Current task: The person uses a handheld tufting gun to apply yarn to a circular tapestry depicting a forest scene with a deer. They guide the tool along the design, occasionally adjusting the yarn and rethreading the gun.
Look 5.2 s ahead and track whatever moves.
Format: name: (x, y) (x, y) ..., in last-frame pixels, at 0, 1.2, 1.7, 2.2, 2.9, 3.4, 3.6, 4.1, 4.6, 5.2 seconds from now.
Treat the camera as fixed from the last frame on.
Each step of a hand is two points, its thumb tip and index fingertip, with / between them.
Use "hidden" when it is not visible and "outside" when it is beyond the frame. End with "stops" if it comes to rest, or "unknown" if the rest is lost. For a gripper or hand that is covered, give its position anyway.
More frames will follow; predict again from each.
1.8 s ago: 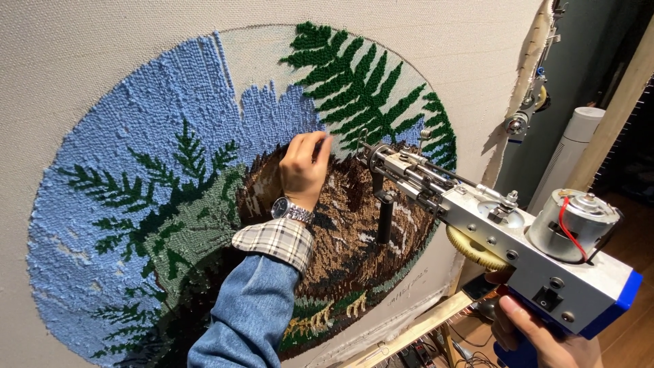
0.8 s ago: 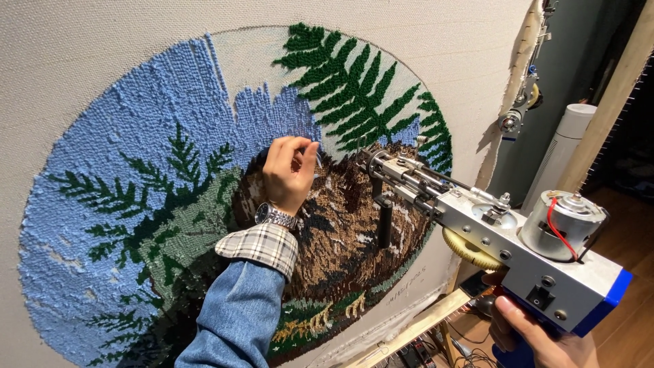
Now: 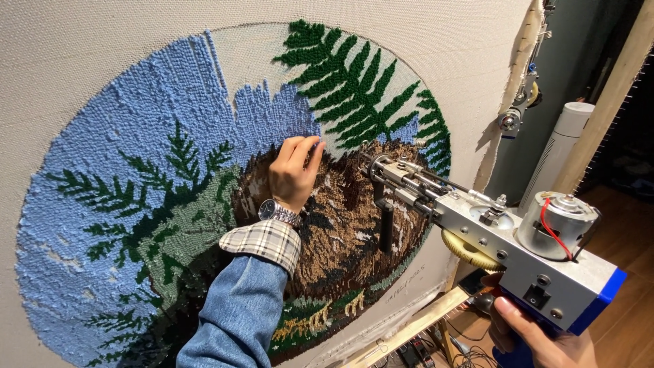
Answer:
silver and blue tufting gun: (504, 241) (506, 249) (504, 257) (495, 260) (490, 258) (502, 251) (508, 250) (510, 243) (516, 250) (547, 263)
left hand: (324, 144)/(316, 138) (317, 141)/(308, 134) (309, 142)/(308, 139) (302, 137)/(302, 132) (310, 145)/(309, 142) (319, 142)/(305, 121) (311, 128)/(301, 111) (316, 159)/(289, 127) (319, 228)/(336, 204) (331, 287)/(337, 258)
right hand: (502, 301)/(516, 286) (500, 311)/(515, 294) (493, 317)/(501, 308) (482, 320)/(488, 311) (482, 319)/(501, 306) (503, 315)/(513, 294) (510, 313)/(518, 293) (519, 302)/(540, 276) (531, 309)/(544, 286) (569, 327)/(571, 292)

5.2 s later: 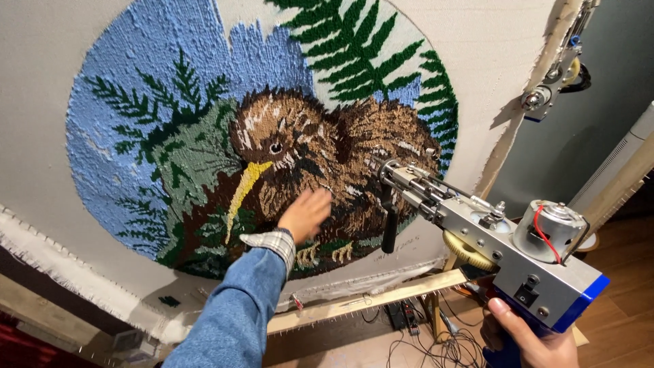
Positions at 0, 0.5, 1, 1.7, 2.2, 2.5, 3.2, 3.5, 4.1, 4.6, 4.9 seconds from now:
silver and blue tufting gun: (499, 245) (456, 257) (331, 262) (311, 347) outside outside outside outside outside stops
left hand: (318, 232)/(328, 209) (349, 251)/(349, 229) (299, 272)/(299, 269) (274, 331)/(272, 329) outside outside outside outside outside (323, 361)/(320, 356) (332, 365)/(326, 362)
right hand: (494, 303)/(514, 277) (461, 313)/(476, 294) (360, 316)/(377, 280) outside/(348, 350) outside outside outside outside outside outside outside

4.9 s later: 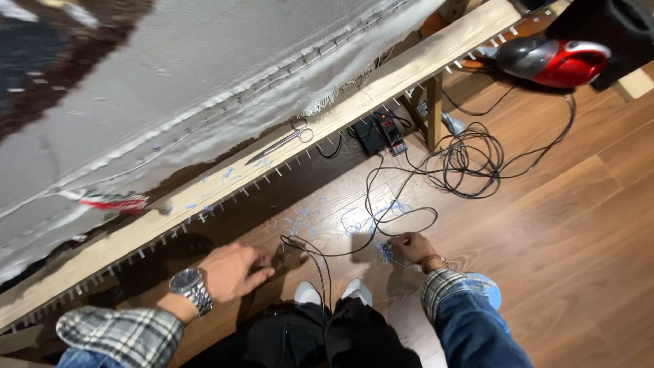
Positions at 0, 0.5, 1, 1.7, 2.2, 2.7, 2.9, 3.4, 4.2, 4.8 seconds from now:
light blue yarn strand: (378, 233) (368, 224) (406, 262) outside (370, 360) outside outside outside outside outside
wire threader with red tag: (110, 201) (110, 201) (110, 201) (110, 201) (110, 201) (110, 201) (110, 201) (110, 201) (144, 210) (189, 303)
left hand: (272, 280)/(262, 273) (265, 280)/(262, 274) (279, 283)/(272, 274) (401, 344)/(389, 337) (182, 307)/(178, 320) outside/(250, 351) outside (240, 349)/(255, 326) (132, 141)/(106, 135) (157, 271)/(159, 246)
right hand: (394, 241)/(396, 243) (366, 249)/(361, 230) (413, 273)/(412, 270) (511, 275)/(490, 279) (603, 225)/(608, 214) (371, 360)/outside (511, 272)/(481, 283) (400, 352)/(402, 267) (360, 313)/(348, 302) outside/(309, 352)

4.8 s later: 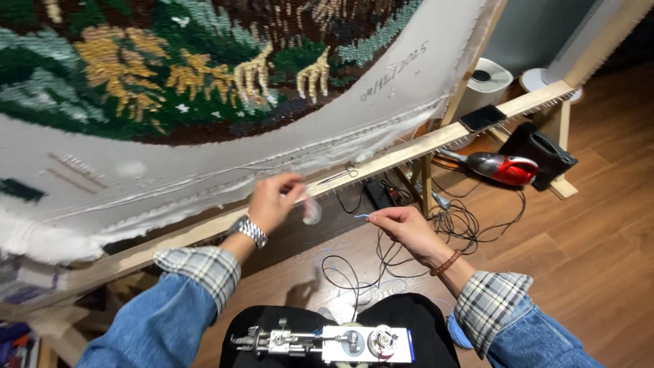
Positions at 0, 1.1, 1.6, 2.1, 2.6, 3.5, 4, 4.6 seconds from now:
light blue yarn strand: (363, 217) (282, 329) (275, 333) (270, 333) (251, 335) (251, 327) (259, 319) (263, 315)
wire threader with red tag: (309, 208) (262, 337) (265, 335) (261, 337) (247, 331) (238, 331) outside outside
left hand: (303, 187)/(303, 180) (260, 343)/(262, 340) (266, 349)/(268, 331) (262, 341)/(264, 334) (251, 335)/(248, 334) (237, 343)/(226, 340) (213, 350)/(211, 338) outside/(206, 363)
right hand: (372, 219)/(366, 217) (287, 334)/(288, 333) (283, 342)/(276, 334) (271, 345)/(266, 324) (257, 352)/(251, 333) (255, 340)/(256, 326) (258, 331)/(268, 322) (264, 325)/(275, 317)

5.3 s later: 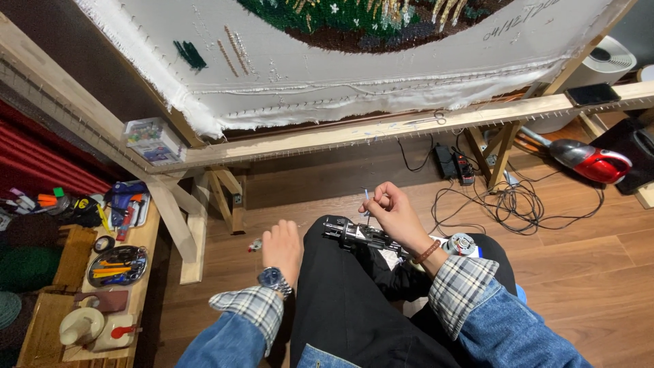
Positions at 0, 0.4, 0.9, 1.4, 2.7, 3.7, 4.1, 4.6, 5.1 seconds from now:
light blue yarn strand: (367, 198) (370, 196) (367, 194) (367, 195) (349, 208) (343, 213) (337, 205) (343, 201) (346, 215)
wire threader with red tag: (254, 245) (271, 250) (319, 242) (287, 261) (317, 235) (315, 227) (333, 219) (342, 212) (342, 213)
left hand: (292, 244)/(294, 236) (301, 251)/(304, 242) (329, 245)/(327, 240) (333, 242)/(331, 235) (313, 238)/(320, 234) (320, 229)/(318, 217) (332, 223)/(335, 215) (338, 217)/(343, 213) (340, 221)/(340, 205)
right hand: (365, 203)/(375, 198) (368, 201)/(377, 198) (367, 202)/(372, 195) (365, 203)/(371, 196) (351, 209)/(347, 204) (339, 218)/(345, 220) (338, 207)/(344, 215) (352, 206)/(348, 200) (354, 214)/(345, 207)

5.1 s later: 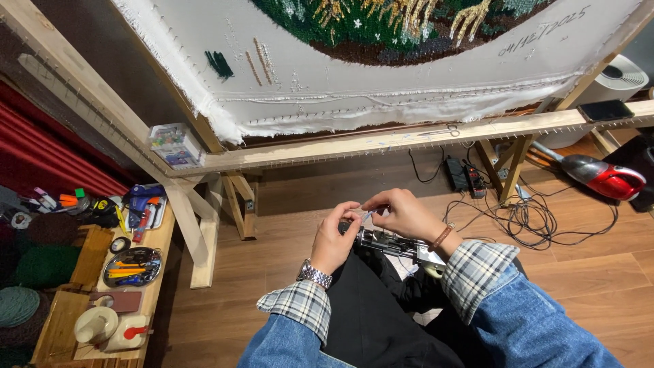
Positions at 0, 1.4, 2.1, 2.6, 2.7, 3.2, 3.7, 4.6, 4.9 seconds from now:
light blue yarn strand: (367, 214) (359, 218) (343, 224) (340, 233) (339, 232) (349, 228) stops
wire threader with red tag: (360, 215) (355, 221) (337, 226) (333, 232) (332, 232) (280, 255) (333, 196) (350, 168) (384, 133)
left hand: (358, 223)/(358, 207) (361, 225)/(360, 218) (338, 226)/(338, 226) (333, 235)/(337, 225) (330, 235)/(335, 229) (282, 254)/(286, 252) (339, 168)/(336, 155) (344, 142)/(346, 143) (339, 160)/(342, 162)
right hand: (372, 215)/(363, 209) (366, 217)/(361, 213) (351, 224)/(349, 223) (346, 230)/(346, 227) (347, 230)/(345, 224) (350, 221)/(345, 210) (349, 145)/(346, 134) (352, 119)/(351, 118) (397, 91)/(397, 92)

